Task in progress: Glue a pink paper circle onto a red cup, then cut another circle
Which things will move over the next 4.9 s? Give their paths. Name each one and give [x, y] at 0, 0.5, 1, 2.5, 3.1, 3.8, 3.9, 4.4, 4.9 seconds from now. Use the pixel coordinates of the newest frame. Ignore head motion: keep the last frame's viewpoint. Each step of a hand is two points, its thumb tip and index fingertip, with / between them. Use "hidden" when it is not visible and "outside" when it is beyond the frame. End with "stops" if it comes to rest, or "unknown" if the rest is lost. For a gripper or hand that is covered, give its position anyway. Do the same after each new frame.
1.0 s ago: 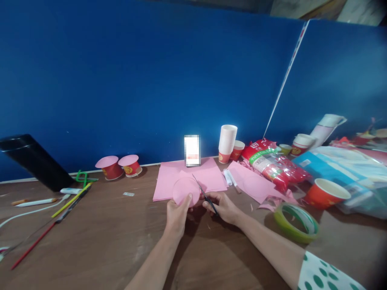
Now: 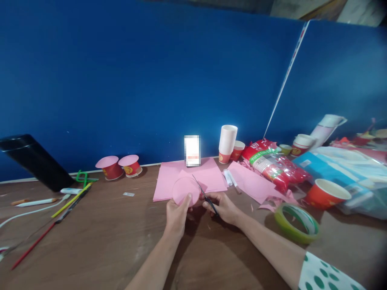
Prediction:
pink paper circle glued to a red cup: [186, 191] [187, 191] [188, 192] [182, 186] [188, 188] [189, 181] [190, 182] [191, 182] [194, 181]
black-handled scissors: [206, 198] [206, 199] [206, 198] [213, 186] stops
left hand: [191, 194]/[191, 197] [191, 195]/[192, 201] [194, 196]/[195, 199] [186, 194]/[183, 193] [190, 196]/[188, 193] [196, 189]/[192, 187] [196, 190]/[193, 187] stops
right hand: [203, 205]/[200, 201] [204, 204]/[201, 203] [204, 204]/[204, 204] [210, 191]/[214, 190] [209, 193]/[213, 188] [209, 192]/[209, 184] [209, 191]/[209, 184] [208, 193]/[208, 185] [207, 194]/[208, 186]

